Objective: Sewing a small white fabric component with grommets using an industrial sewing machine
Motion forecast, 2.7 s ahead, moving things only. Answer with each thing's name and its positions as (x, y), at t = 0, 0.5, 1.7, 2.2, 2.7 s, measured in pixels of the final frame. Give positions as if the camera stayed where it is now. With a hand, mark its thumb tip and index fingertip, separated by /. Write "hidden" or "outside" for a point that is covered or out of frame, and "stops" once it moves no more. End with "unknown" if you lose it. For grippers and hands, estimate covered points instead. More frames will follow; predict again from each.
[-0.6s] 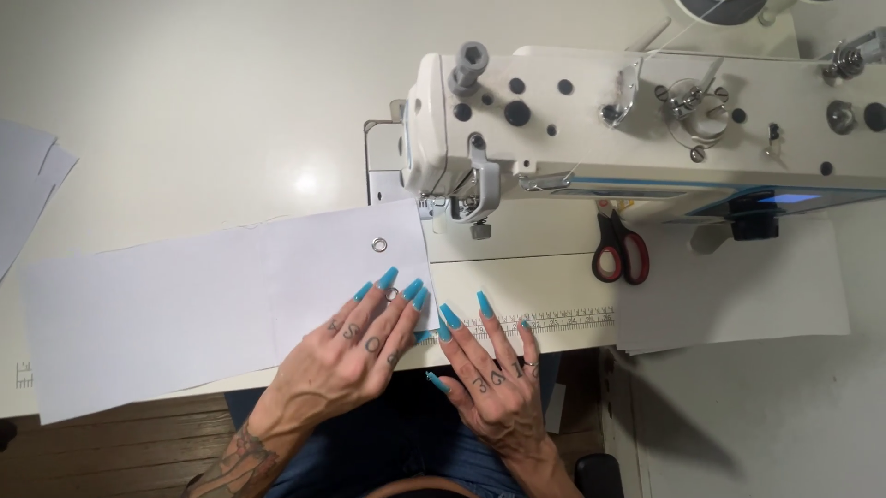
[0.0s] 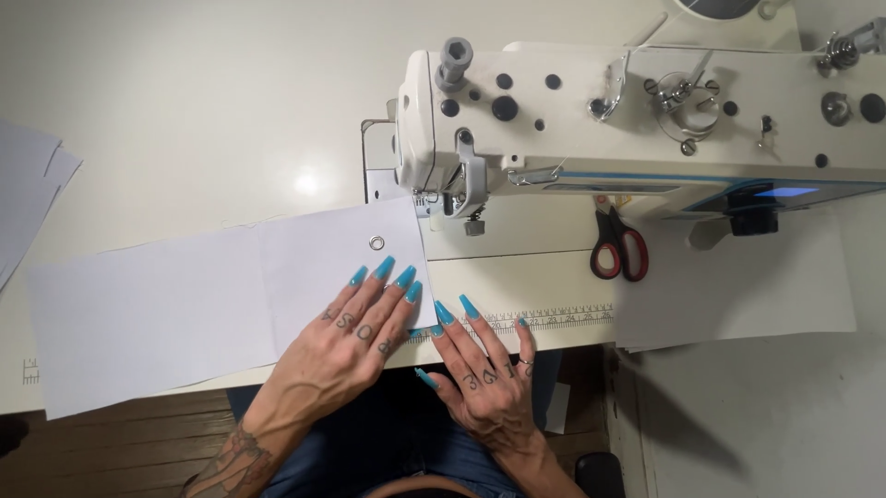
left hand: (398, 333)/(416, 298) (401, 327)/(415, 298) (404, 339)/(419, 301) (394, 285)/(406, 242) (395, 272)/(399, 225)
right hand: (429, 374)/(436, 334) (417, 382)/(428, 338) (414, 384)/(427, 326) (400, 395)/(425, 328) (391, 397)/(423, 322)

